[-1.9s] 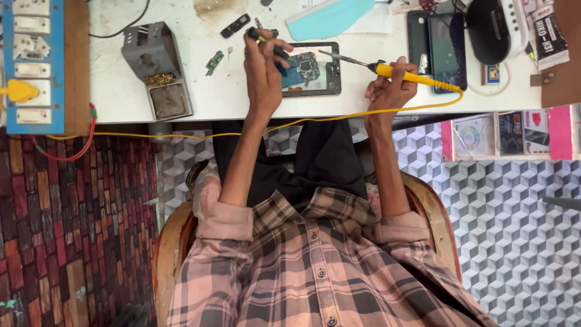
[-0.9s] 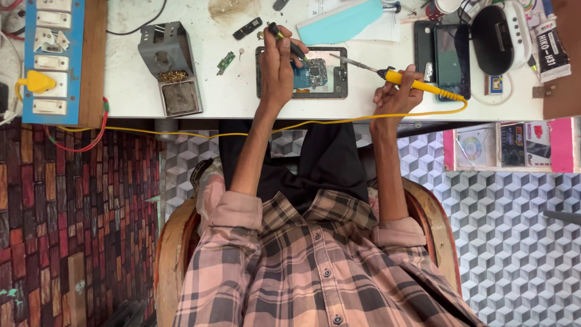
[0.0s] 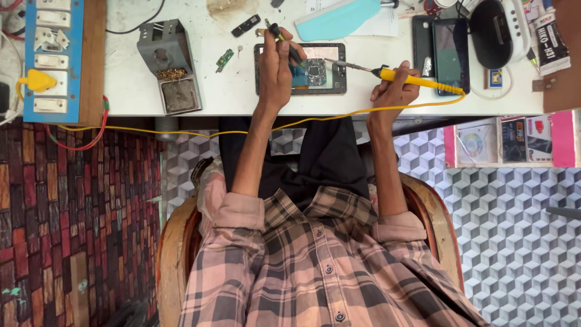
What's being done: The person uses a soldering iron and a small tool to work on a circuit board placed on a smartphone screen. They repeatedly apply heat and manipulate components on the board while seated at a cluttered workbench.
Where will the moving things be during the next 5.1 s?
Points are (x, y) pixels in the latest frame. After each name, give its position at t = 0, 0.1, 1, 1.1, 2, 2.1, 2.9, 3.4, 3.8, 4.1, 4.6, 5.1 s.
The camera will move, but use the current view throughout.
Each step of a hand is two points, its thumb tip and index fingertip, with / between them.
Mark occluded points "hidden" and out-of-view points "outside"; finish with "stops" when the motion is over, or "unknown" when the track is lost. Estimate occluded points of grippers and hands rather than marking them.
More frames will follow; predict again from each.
yellow soldering iron: (393, 75) (395, 76) (397, 64) (397, 64) (397, 63) (395, 64) (394, 58) (388, 48) (369, 37) (360, 29) (379, 48) (380, 63)
small black and green screwdriver: (289, 46) (291, 47) (284, 56) stops
left hand: (284, 39)/(293, 35) (286, 41)/(292, 36) (283, 52)/(289, 45) (282, 52)/(288, 45) (281, 51)/(289, 49) (281, 51)/(289, 48) (284, 56)/(290, 51) (284, 53)/(291, 52) (284, 56)/(289, 50) (285, 56)/(289, 52) (284, 55)/(289, 54) (281, 53)/(288, 52)
right hand: (410, 63)/(399, 79) (407, 63)/(397, 79) (407, 49)/(394, 64) (406, 48)/(393, 64) (409, 50)/(396, 64) (407, 49)/(396, 64) (405, 43)/(396, 59) (388, 29)/(388, 49) (356, 20)/(360, 35) (342, 24)/(354, 30) (369, 38)/(375, 46) (368, 46)/(374, 67)

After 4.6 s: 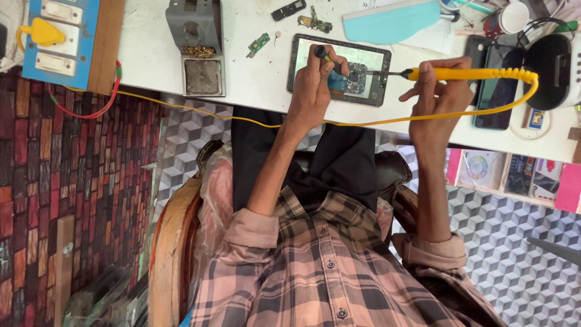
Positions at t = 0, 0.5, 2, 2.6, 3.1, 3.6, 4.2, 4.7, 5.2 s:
yellow soldering iron: (436, 74) (432, 89) (437, 104) (434, 105) (439, 88) (417, 84) (444, 103) (446, 104) (435, 103)
right hand: (428, 61)/(430, 69) (424, 68)/(424, 91) (455, 93)/(440, 106) (450, 93)/(436, 108) (431, 70)/(430, 94) (402, 60)/(411, 90) (452, 95)/(443, 95) (464, 105)/(444, 102) (451, 93)/(435, 100)

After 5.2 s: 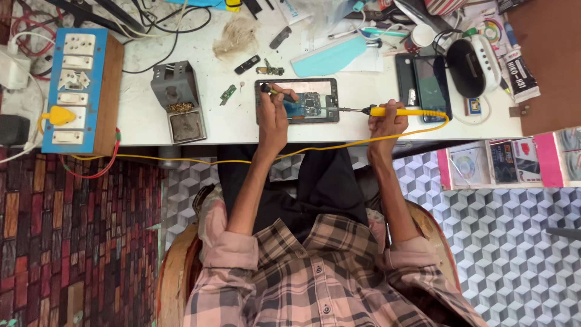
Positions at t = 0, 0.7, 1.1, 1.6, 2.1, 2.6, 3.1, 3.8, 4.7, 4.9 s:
yellow soldering iron: (385, 112) (382, 113) (380, 116) (365, 105) (359, 86) (355, 99) (362, 95) (373, 108) (375, 114) (378, 112)
right hand: (394, 100)/(384, 109) (390, 102)/(378, 111) (385, 105)/(376, 112) (361, 90)/(363, 103) (345, 73)/(351, 90) (343, 82)/(349, 100) (342, 94)/(354, 92) (364, 94)/(365, 108) (370, 101)/(368, 114) (373, 100)/(372, 112)

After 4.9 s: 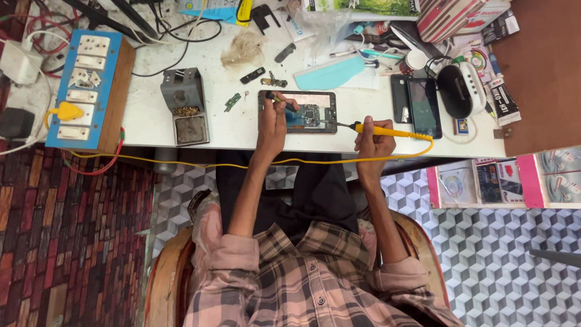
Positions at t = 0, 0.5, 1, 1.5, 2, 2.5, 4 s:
yellow soldering iron: (374, 130) (387, 120) (380, 118) (380, 117) (379, 119) stops
right hand: (369, 118)/(368, 129) (397, 117)/(384, 116) (382, 108)/(378, 117) (387, 108)/(377, 116) (385, 109)/(382, 124) stops

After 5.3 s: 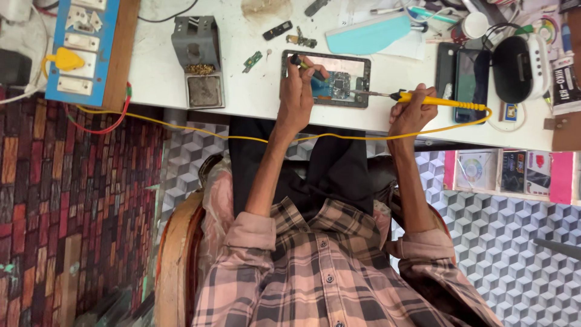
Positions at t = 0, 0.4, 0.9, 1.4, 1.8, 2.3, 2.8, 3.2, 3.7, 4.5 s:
yellow soldering iron: (416, 98) (415, 99) (415, 100) (416, 100) (416, 102) (417, 101) (415, 101) (415, 84) (409, 84) (403, 91)
right hand: (424, 83)/(415, 100) (426, 85)/(415, 101) (426, 86)/(415, 102) (426, 87)/(415, 102) (426, 89)/(416, 105) (425, 89)/(415, 103) (420, 87)/(416, 104) (405, 68)/(409, 87) (387, 65)/(400, 88) (389, 70)/(392, 92)

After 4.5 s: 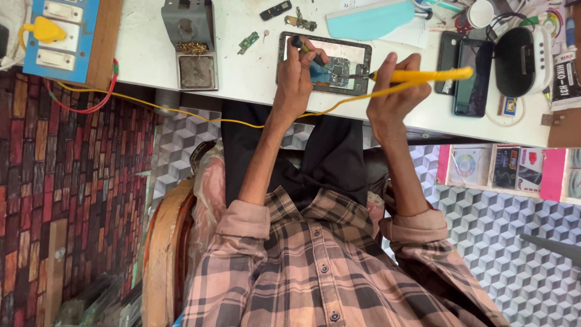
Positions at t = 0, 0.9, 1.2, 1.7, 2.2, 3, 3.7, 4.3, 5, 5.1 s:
yellow soldering iron: (403, 76) (404, 66) (398, 54) (417, 88) (414, 88) (413, 88) (410, 88) (410, 88) (407, 66) (404, 57)
left hand: (307, 48)/(310, 37) (309, 50)/(311, 49) (307, 48)/(310, 46) (307, 49)/(310, 45) (308, 51)/(311, 50) stops
right hand: (389, 53)/(392, 77) (396, 43)/(394, 66) (389, 38)/(392, 58) (432, 78)/(424, 85) (429, 78)/(415, 88) (424, 75)/(413, 89) (422, 77)/(410, 89) (423, 76)/(409, 87) (397, 51)/(398, 64) (390, 42)/(395, 48)

